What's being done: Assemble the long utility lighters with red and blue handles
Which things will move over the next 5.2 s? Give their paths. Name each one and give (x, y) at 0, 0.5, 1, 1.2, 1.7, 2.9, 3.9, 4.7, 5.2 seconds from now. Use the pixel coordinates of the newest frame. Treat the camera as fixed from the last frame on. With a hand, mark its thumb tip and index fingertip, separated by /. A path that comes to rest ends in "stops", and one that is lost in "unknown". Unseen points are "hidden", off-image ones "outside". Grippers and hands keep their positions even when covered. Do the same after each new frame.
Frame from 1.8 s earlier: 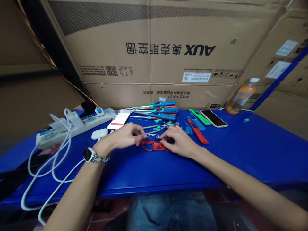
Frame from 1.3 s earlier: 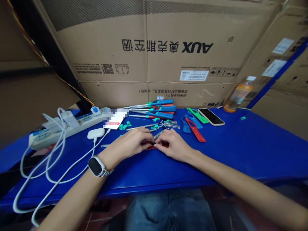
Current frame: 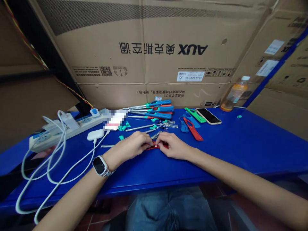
metal lighter tube assembly: (110, 146) (110, 146) (109, 146) (111, 146) (110, 146) (109, 152) (107, 154) hidden hidden
left hand: (150, 145)/(154, 149) (151, 148)/(154, 151) (151, 137)/(152, 135) (154, 137)/(153, 138) (152, 143)/(154, 140) (156, 147)/(156, 143) (156, 148)/(157, 145) (144, 144)/(146, 139) (142, 143)/(146, 142)
right hand: (160, 145)/(157, 148) (157, 139)/(156, 137) (158, 137)/(158, 137) (159, 137)/(158, 137) (159, 139)/(158, 137) (166, 141)/(165, 141) (162, 141)/(163, 142) (163, 141)/(159, 140) (154, 140)/(153, 142)

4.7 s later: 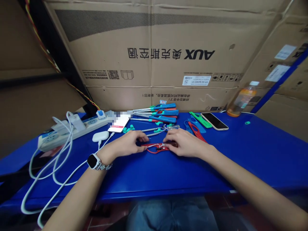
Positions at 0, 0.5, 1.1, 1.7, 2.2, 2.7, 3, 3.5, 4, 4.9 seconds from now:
metal lighter tube assembly: hidden hidden hidden hidden (114, 147) (114, 150) (125, 149) (141, 147) hidden hidden
left hand: (148, 148)/(150, 143) (146, 147)/(150, 146) (150, 144)/(151, 147) (151, 144)/(153, 146) (151, 144)/(152, 147) (146, 152)/(150, 154) (146, 150)/(148, 152) (143, 147)/(148, 146) (144, 146)/(144, 152) (146, 147)/(145, 152)
right hand: (167, 145)/(164, 145) (158, 144)/(157, 146) (158, 144)/(157, 146) (159, 144)/(158, 146) (157, 144)/(158, 146) (157, 145)/(158, 147) (157, 144)/(158, 146) stops

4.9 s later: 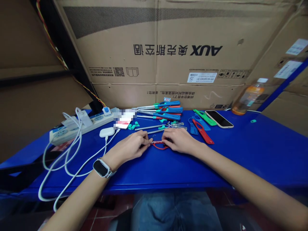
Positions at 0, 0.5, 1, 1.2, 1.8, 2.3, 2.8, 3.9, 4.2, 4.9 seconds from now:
red lighter handle shell (base half): (162, 145) (163, 144) (162, 144) (162, 145) (162, 145) (162, 144) (162, 145) (162, 145) (162, 144) (170, 143)
red lighter handle shell (cover half): (204, 133) (204, 133) (204, 133) (204, 133) (204, 133) (204, 133) (204, 133) (204, 133) (204, 133) (200, 125)
metal lighter tube assembly: hidden (149, 143) (149, 143) (148, 144) (149, 144) (149, 143) hidden (127, 142) (127, 142) (149, 142)
left hand: (151, 143)/(150, 148) (149, 142)/(152, 145) (149, 142)/(152, 145) (150, 143)/(151, 145) (149, 144)/(151, 147) (150, 142)/(150, 146) (151, 142)/(150, 145) (152, 144)/(156, 145) (156, 148)/(159, 145) (180, 127)/(182, 130)
right hand: (163, 140)/(165, 142) (164, 140)/(164, 142) (163, 140)/(165, 142) (163, 140)/(164, 142) (164, 140)/(164, 142) (164, 140)/(164, 142) (164, 140)/(164, 142) (163, 140)/(164, 142) (164, 140)/(164, 142) (197, 128)/(197, 130)

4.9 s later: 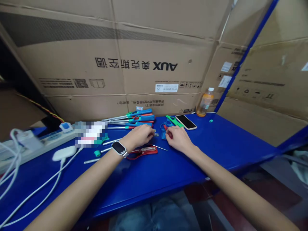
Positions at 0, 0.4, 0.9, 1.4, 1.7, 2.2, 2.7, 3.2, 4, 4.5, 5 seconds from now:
red lighter handle shell (cover half): (168, 131) (173, 133) (168, 134) (144, 144) (139, 145) (136, 144) (130, 146) stops
metal lighter tube assembly: (98, 160) (98, 160) (98, 160) (98, 160) (98, 160) (98, 160) (98, 160) hidden hidden hidden (90, 162)
green plastic trigger: hidden hidden hidden hidden hidden (134, 139) (134, 139) (130, 140) (132, 154) (135, 154) (136, 154)
left hand: (152, 135)/(154, 138) (163, 137)/(164, 138) (155, 132)/(157, 132) (134, 144)/(137, 140) (129, 143)/(132, 141) (129, 148)/(132, 146) (126, 144)/(128, 146) (132, 144)/(136, 137) (129, 151)/(131, 153) (131, 153)/(133, 155) (132, 152)/(133, 155)
right hand: (167, 134)/(168, 136) (171, 139)/(176, 135) (174, 136)/(170, 131) (152, 142)/(148, 140) (145, 148)/(143, 142) (144, 146)/(143, 142) (138, 137)/(134, 138) (134, 140)/(133, 140) (142, 156)/(140, 156) (142, 156)/(143, 157) (141, 155)/(143, 155)

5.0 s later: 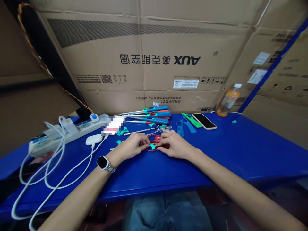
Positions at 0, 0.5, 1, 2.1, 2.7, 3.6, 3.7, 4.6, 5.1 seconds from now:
red lighter handle shell (cover half): (156, 139) (156, 139) (156, 139) (156, 139) (156, 139) (156, 139) (155, 138) (157, 129) (158, 138)
metal lighter tube assembly: (113, 149) (115, 145) (119, 143) (125, 141) (125, 140) (118, 143) (119, 143) (120, 144) (132, 146)
left hand: (149, 145)/(150, 147) (148, 144)/(149, 145) (149, 147)/(149, 149) (149, 149)/(147, 153) (149, 149)/(147, 154) (147, 151)/(144, 153) (148, 151)/(146, 152) (150, 151)/(147, 153) (145, 139)/(141, 144)
right hand: (158, 148)/(159, 149) (150, 147)/(153, 147) (153, 147)/(152, 145) (155, 145)/(154, 145) (156, 144)/(154, 143) (155, 146)/(151, 145) (159, 139)/(154, 137) (162, 133)/(159, 131) (159, 143)/(157, 136)

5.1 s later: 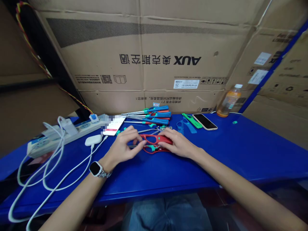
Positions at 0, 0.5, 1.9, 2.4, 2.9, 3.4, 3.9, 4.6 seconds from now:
red lighter handle shell (base half): (158, 150) (155, 150) (154, 148) (156, 149) (155, 150) (147, 150) stops
red lighter handle shell (cover half): (158, 139) (155, 147) (154, 146) (156, 147) (155, 148) (147, 149) stops
metal lighter tube assembly: (132, 147) (132, 147) hidden hidden (107, 156) (121, 156) stops
green plastic trigger: (153, 148) (152, 148) hidden (149, 147) (146, 148) (142, 149) stops
small purple screwdriver: hidden (152, 134) (152, 134) (152, 134) (161, 132) (152, 123) (151, 127) (157, 126)
left hand: (144, 140)/(141, 145) (138, 149)/(143, 146) (146, 153)/(144, 150) (147, 152)/(145, 146) (153, 152)/(153, 148) (140, 137)/(139, 139) (140, 139)/(140, 141) (146, 138)/(145, 140)
right hand: (159, 144)/(157, 137) (157, 152)/(155, 146) (159, 151)/(158, 146) (163, 140)/(160, 137) (162, 137)/(164, 138) (145, 122)/(148, 124) (147, 123)/(148, 128) (156, 119)/(154, 125)

